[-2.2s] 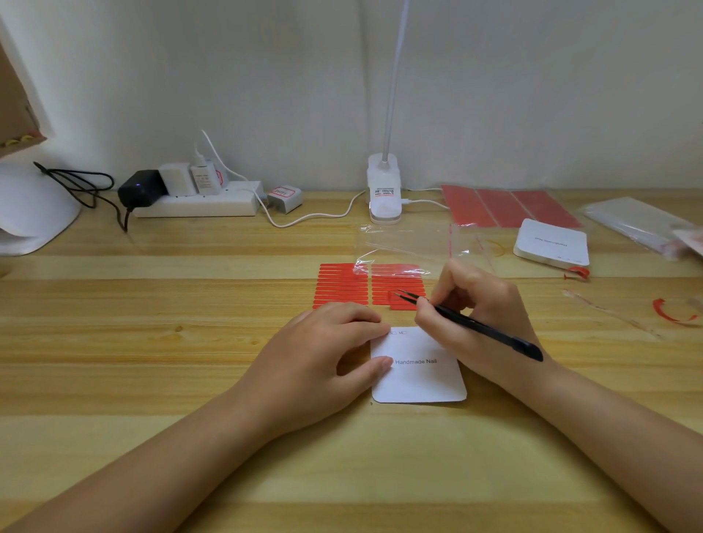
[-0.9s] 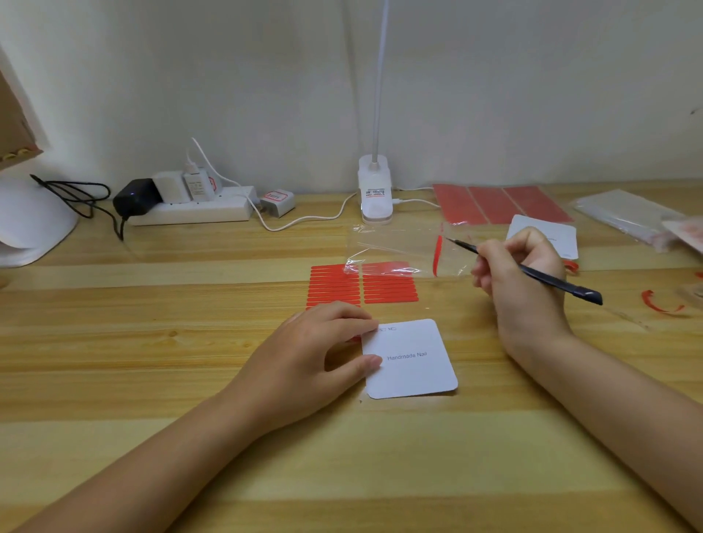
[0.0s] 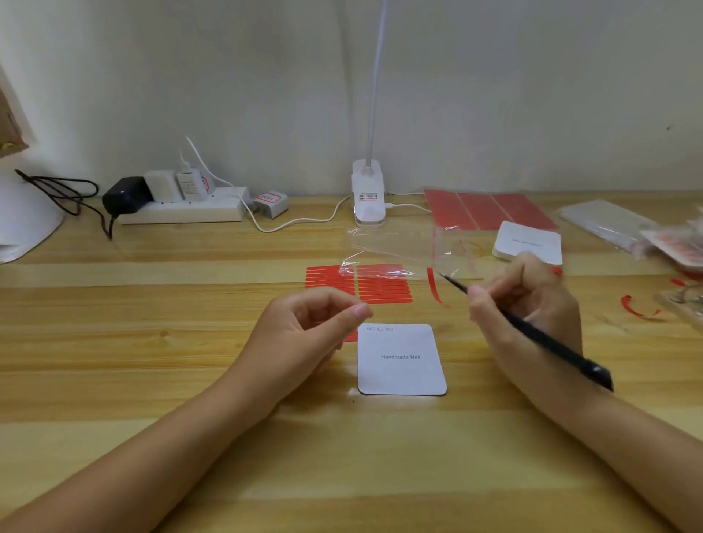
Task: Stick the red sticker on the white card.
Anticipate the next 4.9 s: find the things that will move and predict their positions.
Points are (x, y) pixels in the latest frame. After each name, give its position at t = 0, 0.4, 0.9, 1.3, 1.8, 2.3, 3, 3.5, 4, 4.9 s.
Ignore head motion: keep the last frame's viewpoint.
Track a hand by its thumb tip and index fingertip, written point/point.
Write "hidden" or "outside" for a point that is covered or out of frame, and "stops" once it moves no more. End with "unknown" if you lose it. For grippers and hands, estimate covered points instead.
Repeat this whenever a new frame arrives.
black tweezers: (529, 332) (488, 379) (467, 399) (458, 403) (522, 347) (483, 324) (487, 319) (480, 330) (474, 330) (460, 338)
red sticker strip: (433, 286) (399, 320) (405, 326) (400, 325) (382, 302) (387, 302) (398, 321) (399, 334) stops
left hand: (369, 312)/(369, 321) (380, 318)/(381, 330) (381, 317)/(385, 328) (381, 317)/(369, 328) (355, 295)/(350, 309) (361, 295)/(361, 309) (367, 313)/(363, 329) (368, 326)/(365, 340) (368, 328)/(360, 347) (370, 332)/(358, 346)
right hand: (465, 284)/(489, 300) (434, 319)/(456, 347) (421, 345)/(443, 364) (417, 351)/(438, 377) (458, 308)/(475, 321) (408, 313)/(433, 301) (425, 314)/(440, 297) (427, 331)/(436, 315) (424, 334)/(431, 316) (423, 339)/(427, 322)

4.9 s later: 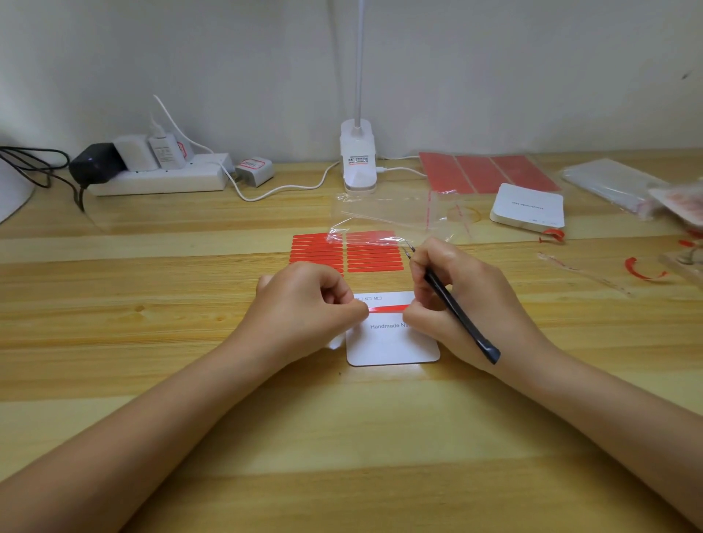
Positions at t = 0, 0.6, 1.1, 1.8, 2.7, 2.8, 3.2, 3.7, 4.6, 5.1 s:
black tweezers: (454, 306) (440, 317) (438, 313) (441, 317) (452, 345) (455, 343) (464, 341) (465, 342) (476, 314) (491, 290)
white Handmade Nail card: (391, 329) (393, 328) (393, 327) (393, 328) (390, 327) (392, 326) (393, 326) (395, 326) (395, 324) (401, 312)
red sticker strip: (389, 309) (392, 309) (390, 309) (394, 309) (391, 307) (392, 307) (394, 307) (392, 307) (391, 305) (393, 291)
left hand: (359, 302)/(346, 316) (363, 305)/(346, 316) (365, 306)/(384, 293) (379, 310)/(397, 312) (376, 312)/(392, 316) (377, 312)/(393, 316) (371, 313)/(388, 317) (370, 337)/(356, 332) (367, 337)/(359, 320) (365, 301)/(360, 266)
right hand: (414, 308)/(417, 289) (415, 309)/(412, 288) (414, 308)/(411, 290) (419, 311)/(418, 289) (423, 314)/(415, 310) (426, 311)/(422, 309) (434, 308)/(425, 301) (432, 311)/(434, 309) (437, 293)/(443, 288) (422, 276)/(451, 262)

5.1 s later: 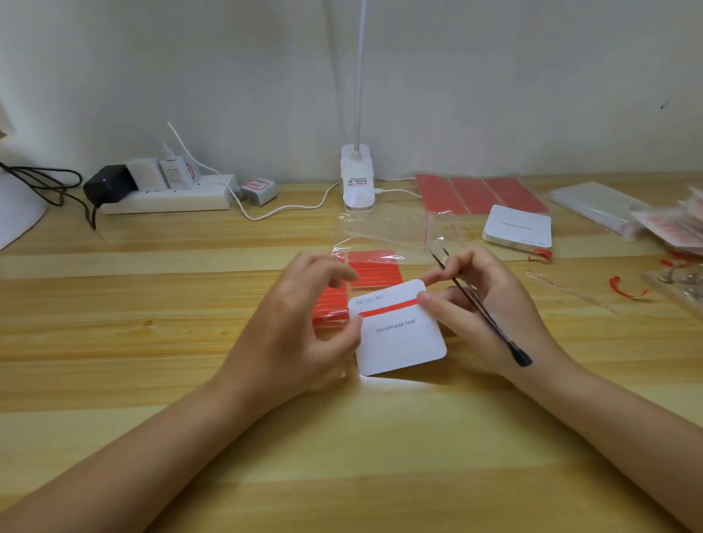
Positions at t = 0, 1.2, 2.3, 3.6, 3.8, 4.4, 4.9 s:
black tweezers: (481, 308) (481, 310) (484, 310) (473, 350) (472, 351) (478, 354) (468, 363)
left hand: (363, 317)/(359, 284) (384, 300)/(386, 297) (360, 304)/(391, 298) (365, 314)/(391, 314) stops
right hand: (417, 294)/(444, 281) (402, 300)/(441, 274) (419, 290)/(437, 280) (395, 320)/(406, 319) (396, 321)/(408, 324) (398, 317)/(407, 314) (397, 315)/(406, 319)

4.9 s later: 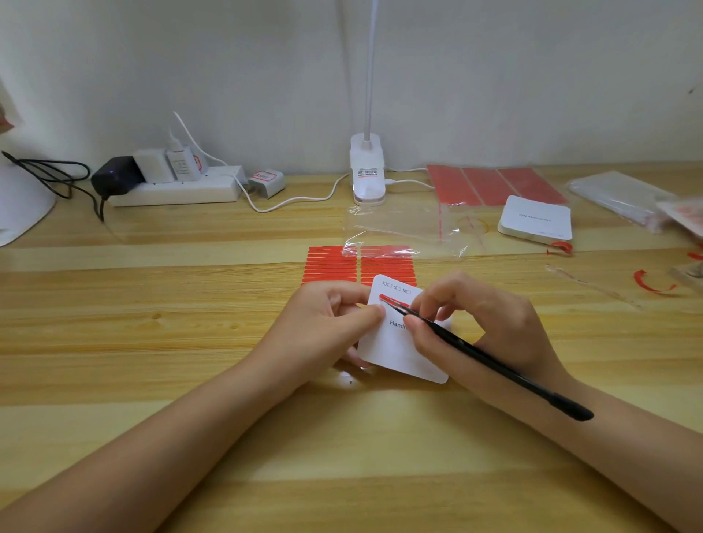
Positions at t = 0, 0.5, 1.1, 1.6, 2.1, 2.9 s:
black tweezers: (488, 360) (485, 367) (483, 368) (484, 366) (507, 351) (605, 241)
red sticker strip: (403, 304) (404, 305) (403, 305) (403, 304) (405, 294) (473, 288)
left hand: (379, 310)/(410, 309) (381, 308)/(409, 306) (380, 309)/(409, 308) (381, 309)/(411, 306) (375, 302)/(398, 297) (382, 300)/(378, 243)
right hand: (412, 309)/(421, 314) (418, 310)/(415, 316) (411, 313)/(414, 312) (418, 310)/(415, 314) (436, 294)/(437, 297) (514, 233)/(525, 228)

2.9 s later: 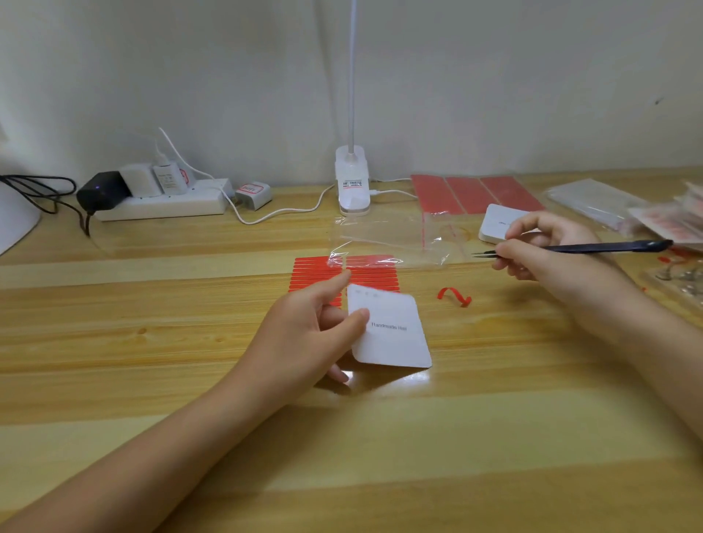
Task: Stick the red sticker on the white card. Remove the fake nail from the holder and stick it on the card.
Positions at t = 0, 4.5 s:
white Handmade Nail card: (388, 327) (433, 353)

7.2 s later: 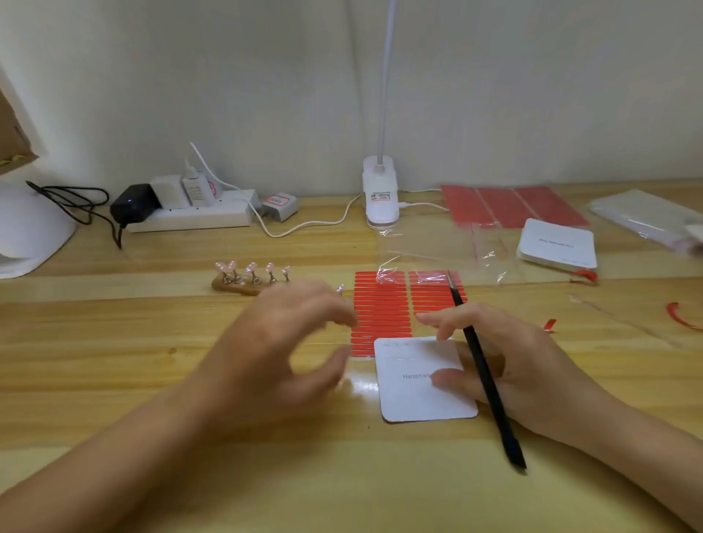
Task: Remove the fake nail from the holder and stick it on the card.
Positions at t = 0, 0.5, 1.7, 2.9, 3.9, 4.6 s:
black tweezers: (485, 375) (566, 338) (429, 273) (407, 345) (439, 267) (566, 329)
white Handmade Nail card: (424, 378) (401, 369) (390, 376) stops
wooden nail holder: (295, 312) (292, 315) (323, 305) stops
pink fake nail: (341, 288) (341, 288) (341, 288) (337, 292) (338, 267) (435, 317)
left hand: (352, 343)/(354, 322) (384, 391)/(376, 371) (359, 305)/(349, 261) (346, 299)/(348, 269) (360, 307)/(350, 255) (413, 380)/(409, 338)
right hand: (427, 377)/(426, 333) (517, 281)/(444, 294) (373, 261)/(387, 260) (366, 298)/(361, 315) (387, 245)/(393, 244) (496, 305)/(498, 298)

